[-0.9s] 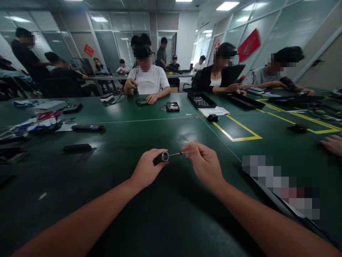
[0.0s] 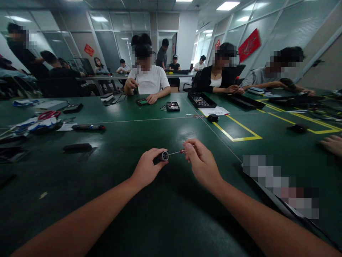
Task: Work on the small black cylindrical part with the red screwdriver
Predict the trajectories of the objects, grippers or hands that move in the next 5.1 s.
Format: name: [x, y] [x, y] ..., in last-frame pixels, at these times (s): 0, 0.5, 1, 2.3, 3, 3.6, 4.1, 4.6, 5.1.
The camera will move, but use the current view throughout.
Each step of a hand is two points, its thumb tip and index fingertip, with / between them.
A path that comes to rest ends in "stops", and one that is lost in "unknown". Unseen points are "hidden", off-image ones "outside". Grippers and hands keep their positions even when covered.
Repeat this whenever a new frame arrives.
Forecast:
right hand: [186, 144]/[182, 148] [187, 143]/[181, 147] [187, 143]/[182, 149] [188, 140]/[184, 145] [188, 142]/[185, 143] [192, 138]/[190, 142] [189, 140]/[186, 144] [189, 142]/[183, 144] [188, 142]/[183, 147]

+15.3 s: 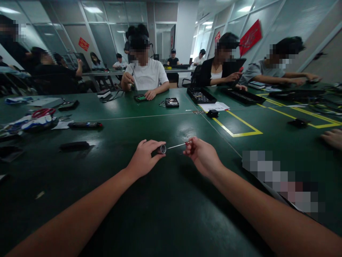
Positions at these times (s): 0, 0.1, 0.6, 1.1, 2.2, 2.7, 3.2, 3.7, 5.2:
right hand: [190, 135]/[189, 142] [191, 135]/[190, 141] [187, 136]/[185, 140] [188, 136]/[183, 145] [190, 135]/[188, 142] [187, 136]/[184, 141] [186, 137]/[183, 142] [186, 140]/[182, 143] [185, 141]/[182, 144]

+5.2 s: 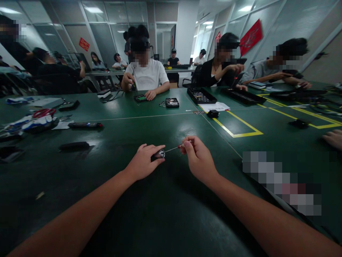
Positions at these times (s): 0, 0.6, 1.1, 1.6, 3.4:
small red screwdriver: [180, 146] [182, 145] [186, 140] stops
left hand: [163, 159]/[165, 146] [160, 156]/[161, 144] [160, 158]/[164, 153] [168, 160]/[168, 158] unknown
right hand: [185, 141]/[182, 144] [188, 139]/[185, 142] [194, 134]/[190, 137] [194, 135]/[190, 137] [191, 135]/[187, 138]

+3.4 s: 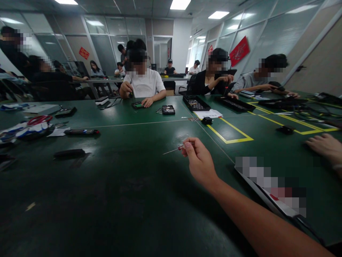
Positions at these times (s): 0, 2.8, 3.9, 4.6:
small black cylindrical part: hidden [40, 163] [158, 164] [157, 163]
small red screwdriver: [178, 148] [177, 154] [178, 154] [173, 160]
right hand: [186, 142]/[182, 145] [177, 148]/[177, 149] [185, 147]/[182, 146] [177, 157]/[174, 160]

